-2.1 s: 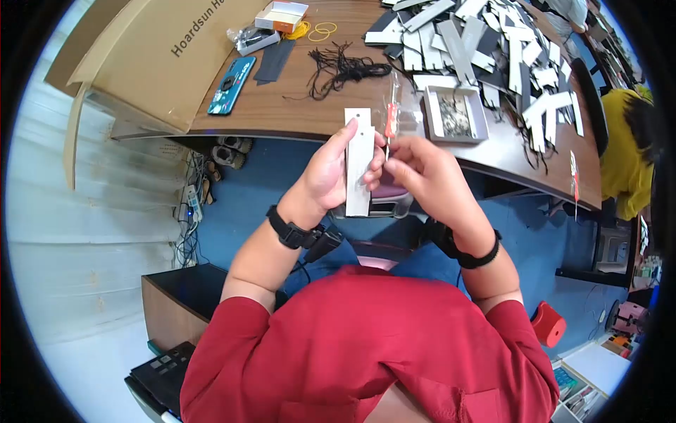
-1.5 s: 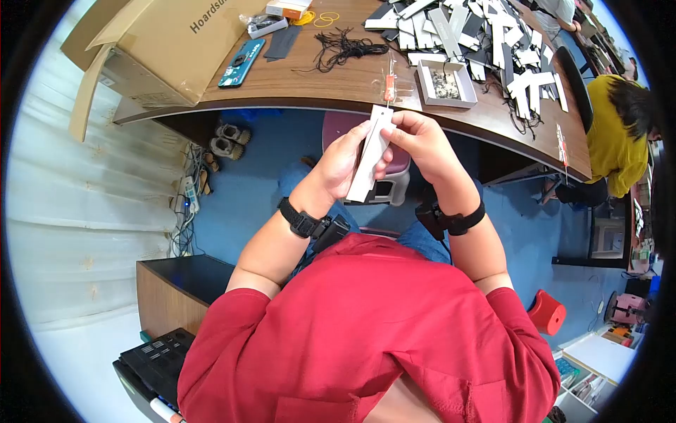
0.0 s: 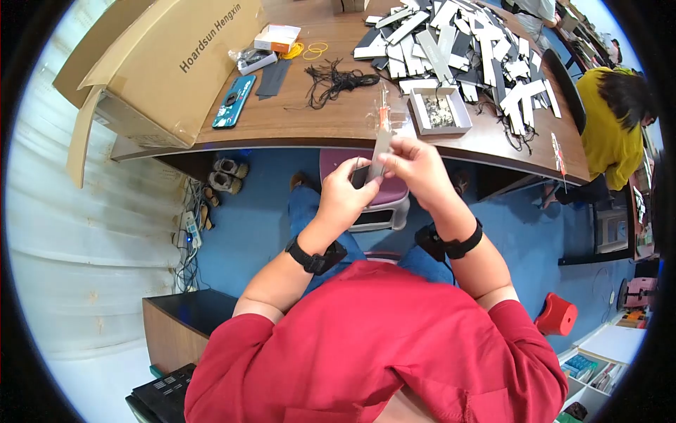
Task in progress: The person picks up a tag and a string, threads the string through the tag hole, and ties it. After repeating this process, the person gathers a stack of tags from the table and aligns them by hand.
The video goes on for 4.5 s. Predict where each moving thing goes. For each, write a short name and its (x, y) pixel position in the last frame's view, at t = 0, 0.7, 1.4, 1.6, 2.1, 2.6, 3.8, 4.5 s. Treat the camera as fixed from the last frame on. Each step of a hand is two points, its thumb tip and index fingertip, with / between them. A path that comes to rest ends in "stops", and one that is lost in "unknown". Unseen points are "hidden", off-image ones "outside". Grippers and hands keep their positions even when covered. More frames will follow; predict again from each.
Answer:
white paper tag: (379, 154) (395, 167) (387, 174) (397, 183) (416, 167) (396, 185) (403, 170) (404, 171)
white paper tag: (378, 154) (374, 166) (386, 173) (395, 183) (416, 165) (396, 185) (403, 169) (404, 170)
black paper tags: (360, 178) (351, 190) (358, 172) (366, 166) (360, 171) (363, 172) (378, 177) (380, 177)
left hand: (382, 180)/(372, 169) (367, 169)/(375, 170) (352, 143)/(373, 143) (344, 141)/(369, 139) (353, 159)/(363, 155) (352, 153)/(363, 149) (372, 167)/(376, 165) (380, 166)/(384, 161)
right hand: (379, 156)/(379, 149) (391, 141)/(382, 136) (368, 184)/(370, 172) (376, 172)/(376, 167) (399, 156)/(399, 150) (381, 181)/(377, 168) (386, 168)/(389, 165) (387, 169)/(390, 165)

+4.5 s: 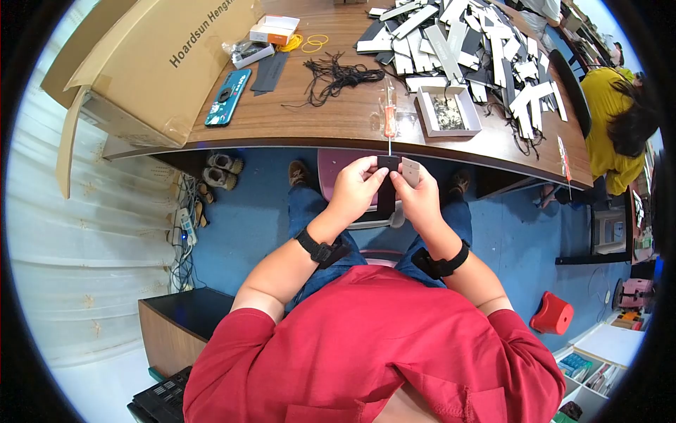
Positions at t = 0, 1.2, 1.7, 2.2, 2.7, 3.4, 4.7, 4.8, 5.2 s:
white paper tag: (410, 177) (423, 177) (419, 185) (425, 180) (418, 185) (414, 178) (415, 186) (420, 181) (418, 172)
white paper tag: (410, 176) (423, 177) (419, 185) (425, 179) (418, 184) (414, 177) (415, 184) (420, 179) (418, 171)
black paper tags: (387, 185) (389, 150) stops
black paper tags: (268, 72) (272, 66) (273, 75) (277, 73) (386, 192) (392, 198) (381, 195) (377, 186) (372, 182)
left hand: (385, 171)/(389, 166) (273, 81)/(256, 75) (261, 93)/(255, 84) (274, 101)/(278, 92) (386, 214)/(396, 201) (286, 61)/(295, 60) (373, 179)/(368, 184) (357, 165)/(353, 170) (355, 165)/(349, 168)
right hand: (392, 174)/(395, 169) (407, 178)/(408, 180) (403, 186)/(404, 184) (406, 181)/(406, 180) (396, 188)/(395, 190) (393, 187)/(393, 167) (398, 183)/(398, 179) (399, 179)/(401, 175) (396, 170)/(399, 167)

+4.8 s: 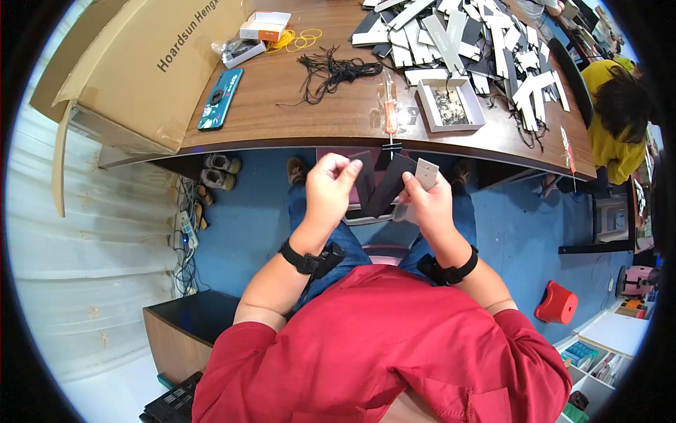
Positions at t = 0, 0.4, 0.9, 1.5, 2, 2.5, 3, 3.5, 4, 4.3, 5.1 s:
white paper tag: (424, 179) (421, 169) (433, 171) (429, 173) (432, 170) (434, 176) (423, 168) (421, 168) (416, 167) stops
white paper tag: (424, 177) (420, 168) (433, 169) (429, 172) (433, 169) (434, 176) (423, 167) (421, 167) (416, 166) stops
black paper tags: (380, 187) (374, 182) (388, 187) (398, 188) (393, 181) (398, 188) (394, 190) (391, 190) (387, 183) (387, 189) (387, 179)
left hand: (357, 165)/(354, 170) (355, 165)/(350, 168) (369, 168)/(369, 162) (380, 158)/(378, 155) (378, 160)/(375, 155) (382, 163)/(380, 160) (379, 153)/(379, 151) stops
right hand: (402, 177)/(404, 173) (399, 168)/(401, 165) (413, 167)/(416, 167) (406, 173)/(407, 168) (409, 168)/(410, 170) (412, 172)/(415, 171) (402, 166)/(404, 166) (398, 166)/(396, 167) stops

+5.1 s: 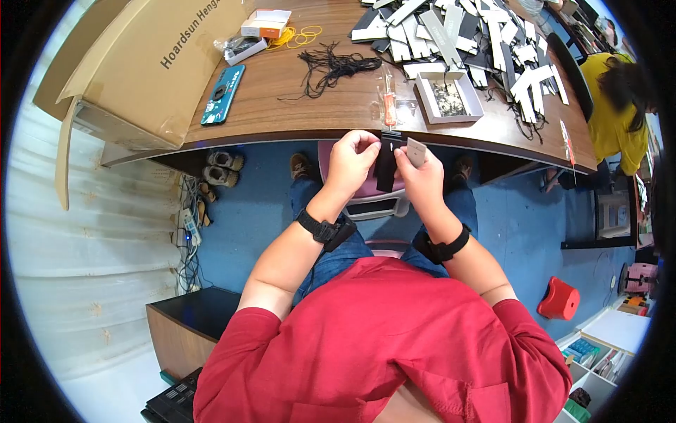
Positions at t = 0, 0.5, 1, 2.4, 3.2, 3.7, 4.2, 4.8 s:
white paper tag: (415, 154) (405, 174) (417, 180) (389, 148) stops
white paper tag: (415, 153) (404, 170) (348, 158) (182, 77) (272, 97) (279, 99) stops
black paper tags: (386, 165) (391, 136) stops
thin black string: hidden hidden hidden (262, 68) (479, 152) (413, 183) (414, 176) (395, 177)
left hand: (377, 145)/(377, 142) (395, 168)/(398, 150) (344, 152)/(358, 148) (212, 62)/(211, 67) (271, 82)/(272, 90) (388, 163)/(389, 149) (397, 168)/(407, 166) (390, 164)/(395, 162)
right hand: (395, 152)/(399, 154) (401, 162)/(396, 149) (417, 152)/(407, 149) (382, 186)/(375, 169) (467, 156)/(445, 164) (430, 186)/(419, 209) (409, 191)/(406, 213) (403, 197)/(402, 204)

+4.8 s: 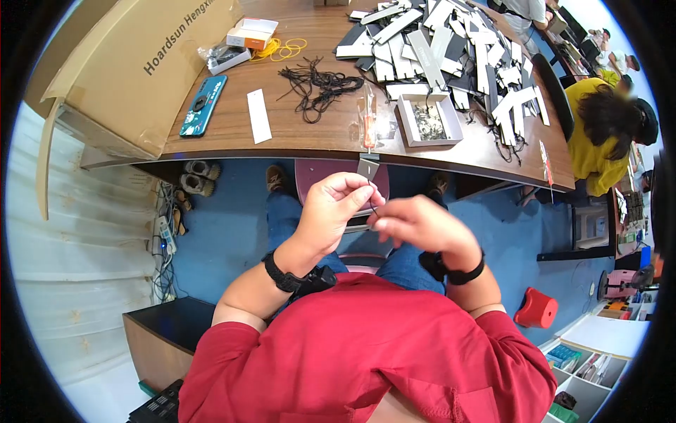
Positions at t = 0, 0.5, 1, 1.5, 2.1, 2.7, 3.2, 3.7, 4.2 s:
left hand: (368, 191)/(373, 188) (376, 210)/(381, 207) (370, 203)/(372, 198) (376, 204)/(377, 199) (375, 199)/(376, 193) (379, 204)/(382, 200) (377, 206)/(380, 203) stops
right hand: (380, 223)/(378, 228) (429, 121)/(428, 117) (432, 115)/(432, 113) (440, 109)/(439, 104) (394, 192)/(389, 178) (387, 202)/(383, 192) (382, 208)/(386, 205) stops

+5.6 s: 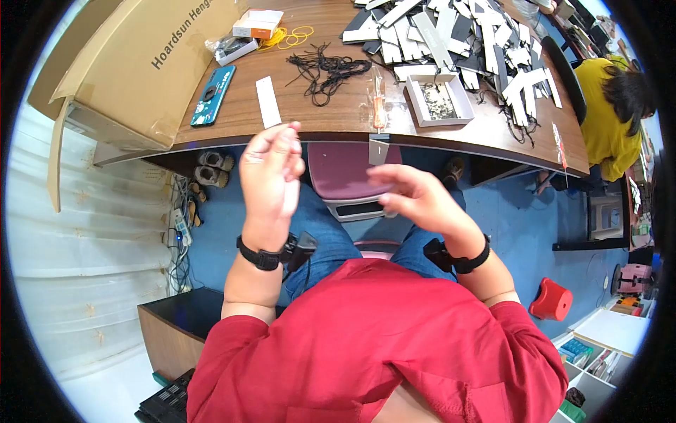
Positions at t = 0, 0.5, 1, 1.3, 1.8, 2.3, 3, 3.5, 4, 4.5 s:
thin black string: (299, 159) (324, 177) (331, 171) (288, 159) (356, 179) (383, 161) (383, 163) (389, 166) (387, 171) (390, 176)
left hand: (283, 132)/(293, 124) (255, 123)/(268, 114) (237, 119)/(247, 112) (256, 120)/(262, 113) (361, 152)/(368, 150) (379, 164)/(386, 162) (380, 169)/(384, 164) (378, 165)/(381, 156) (383, 158)/(391, 162) (388, 180)/(389, 175)
right hand: (381, 201)/(372, 172) (383, 193)/(376, 198) (414, 186)/(412, 186) (419, 181)/(408, 167) (380, 183)/(372, 175) (390, 164)/(393, 158) (392, 168)/(391, 157) (400, 170)/(404, 164) (392, 177)/(396, 174) (400, 176)/(403, 171)

